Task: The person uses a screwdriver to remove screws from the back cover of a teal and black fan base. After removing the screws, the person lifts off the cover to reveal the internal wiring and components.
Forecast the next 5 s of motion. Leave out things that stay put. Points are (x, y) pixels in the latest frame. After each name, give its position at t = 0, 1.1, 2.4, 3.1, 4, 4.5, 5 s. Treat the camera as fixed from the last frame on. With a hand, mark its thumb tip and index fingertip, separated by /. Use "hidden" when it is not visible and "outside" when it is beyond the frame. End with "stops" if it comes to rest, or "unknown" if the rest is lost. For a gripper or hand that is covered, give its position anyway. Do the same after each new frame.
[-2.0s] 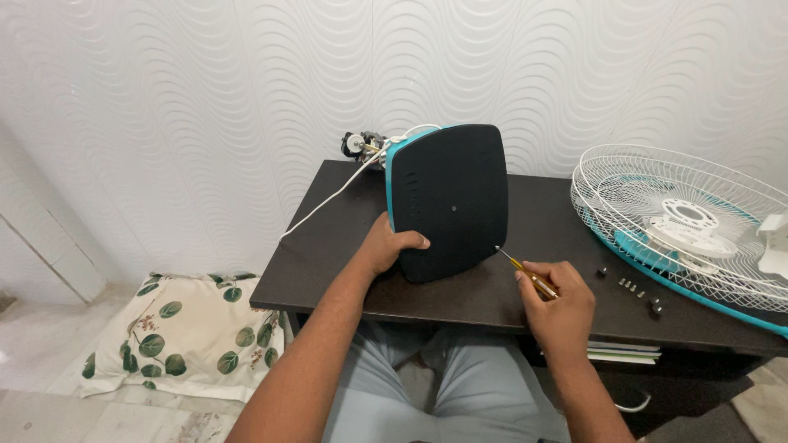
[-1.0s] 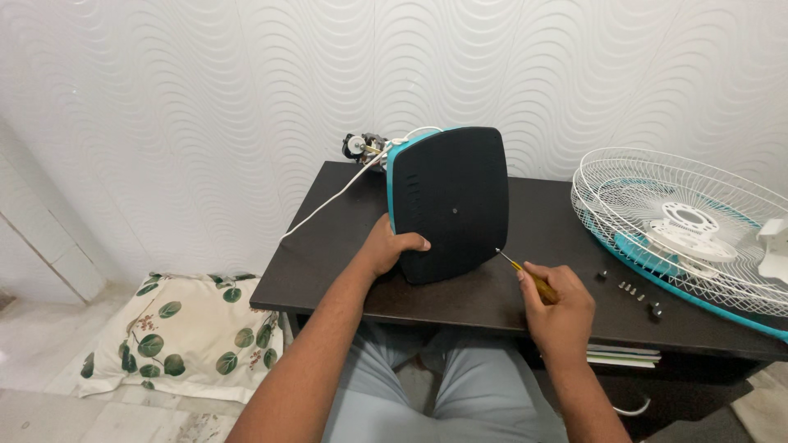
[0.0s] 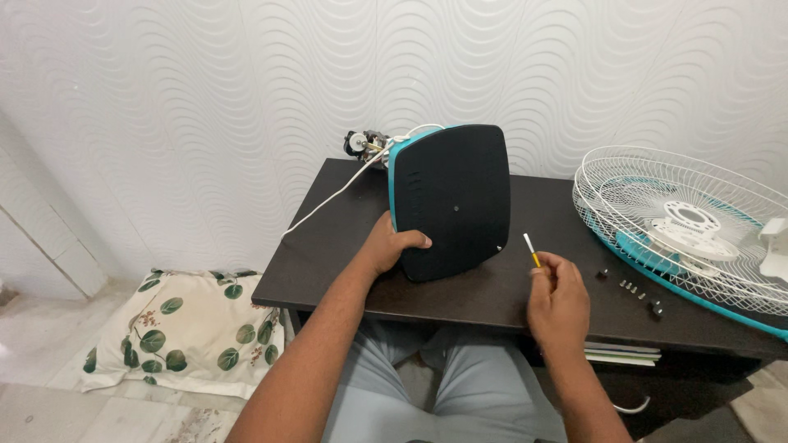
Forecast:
yellow screwdriver: (537, 260) (525, 239) (520, 244) (521, 244) (562, 253) (705, 317) (713, 319)
small silver screw: (499, 249) (500, 246) (500, 249) (502, 251) (537, 242) hidden hidden
right hand: (535, 269)/(539, 260) (506, 242)/(516, 245) (497, 249)/(507, 256) (508, 248)/(510, 259) (540, 246)/(545, 240) (675, 298)/(683, 295) (685, 309)/(691, 306)

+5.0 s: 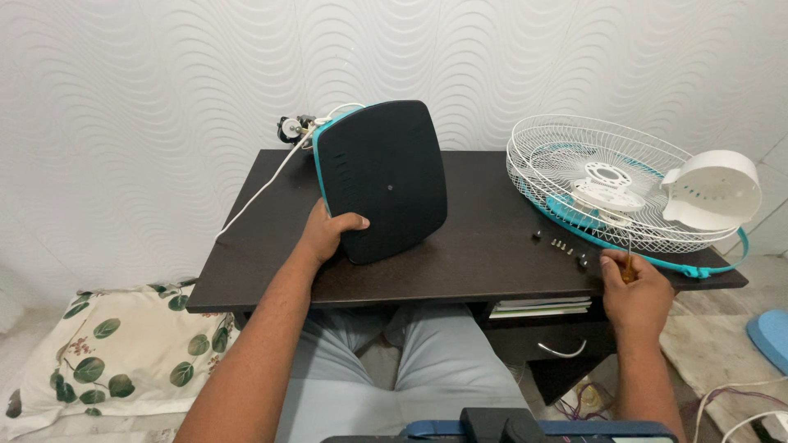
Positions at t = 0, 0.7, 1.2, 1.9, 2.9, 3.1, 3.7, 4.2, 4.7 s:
yellow screwdriver: (628, 263) (634, 262) (625, 259) (543, 246) (469, 211) (472, 212) (469, 213) (471, 209) (465, 217)
left hand: (360, 223)/(363, 203) (362, 223)/(363, 203) (360, 223)/(364, 202) (361, 223)/(365, 203) (367, 224)/(367, 205) (368, 204)/(353, 184) (310, 183)/(341, 201) (315, 186)/(336, 220) (316, 185)/(286, 162)
right hand: (606, 258)/(611, 254) (602, 260)/(616, 250) (596, 260)/(608, 251) (530, 238)/(524, 224) (449, 204)/(451, 204) (446, 206)/(453, 203) (448, 206)/(455, 214) (450, 204)/(450, 206) (441, 215)/(448, 216)

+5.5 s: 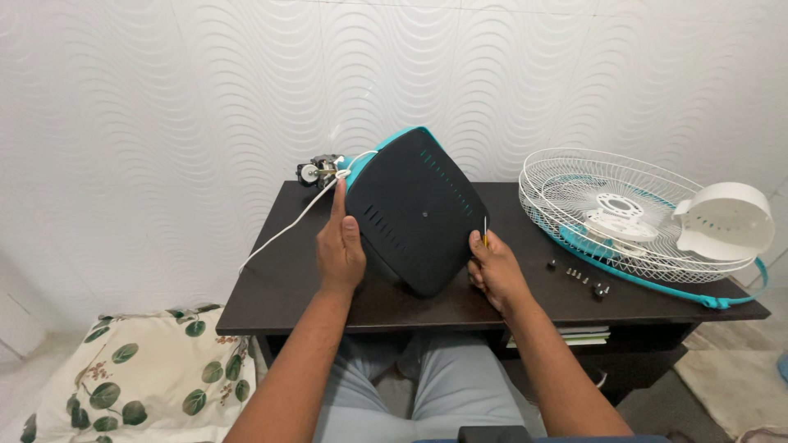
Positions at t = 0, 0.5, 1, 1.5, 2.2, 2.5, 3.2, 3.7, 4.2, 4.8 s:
teal fan base with motor and cord: (359, 166) (358, 168) (360, 171) (380, 213) (405, 209) (404, 209) (402, 206) (400, 205) (394, 210) (401, 209)
black base cover: (417, 212) (415, 219) (415, 220) (459, 206) (629, 194) (624, 220) (631, 226) stops
yellow screwdriver: (485, 236) (485, 238) (488, 239) (544, 239) (642, 227) (611, 233) (471, 255) (458, 250) (469, 247) (457, 251)
left hand: (347, 215)/(339, 181) (369, 215)/(337, 176) (379, 226)/(331, 182) (368, 229)/(331, 182) (369, 226)/(332, 183) (368, 225)/(332, 183) (366, 229)/(332, 189) (341, 219)/(329, 210) (333, 232)/(322, 202) (347, 221)/(336, 198)
right hand: (472, 230)/(470, 243) (473, 230)/(463, 239) (472, 234)/(468, 243) (529, 226)/(525, 236) (633, 220)/(640, 205) (603, 239)/(612, 221) (454, 246)/(465, 246) (439, 256)/(454, 235) (450, 255)/(455, 235) (442, 253)/(452, 238)

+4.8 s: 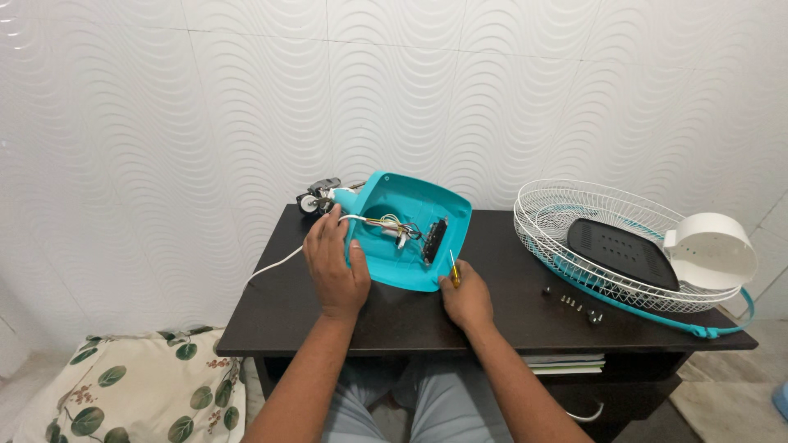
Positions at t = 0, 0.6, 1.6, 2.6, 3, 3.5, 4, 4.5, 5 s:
teal fan base with motor and cord: (405, 231) (408, 235) (431, 238) (411, 239) (411, 236) (415, 234) (402, 230) (405, 226) (408, 226)
yellow screwdriver: (456, 273) (473, 271) (497, 276) (472, 274) (487, 265) (474, 264) (456, 267) (434, 271) (434, 289)
left hand: (356, 240)/(346, 219) (351, 243)/(347, 231) (362, 256)/(359, 224) (360, 251)/(347, 232) (339, 239)/(324, 234) (388, 261)/(382, 257) (388, 258)/(383, 250) (388, 267)/(385, 261) (388, 268)/(385, 262)
right hand: (442, 275)/(451, 261) (455, 273)/(456, 265) (479, 273)/(488, 258) (450, 270)/(463, 268) (467, 256)/(472, 260) (465, 259)/(460, 262) (450, 260)/(444, 269) (439, 285)/(442, 272) (430, 292)/(432, 281)

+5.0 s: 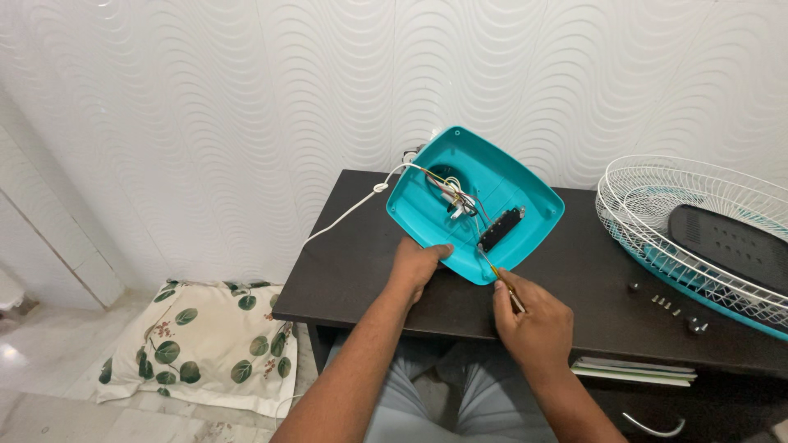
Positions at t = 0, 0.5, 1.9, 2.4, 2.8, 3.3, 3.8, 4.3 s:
yellow screwdriver: (502, 279) (504, 279) (503, 282) (499, 277) (495, 274) (495, 274) (489, 270) (488, 271)

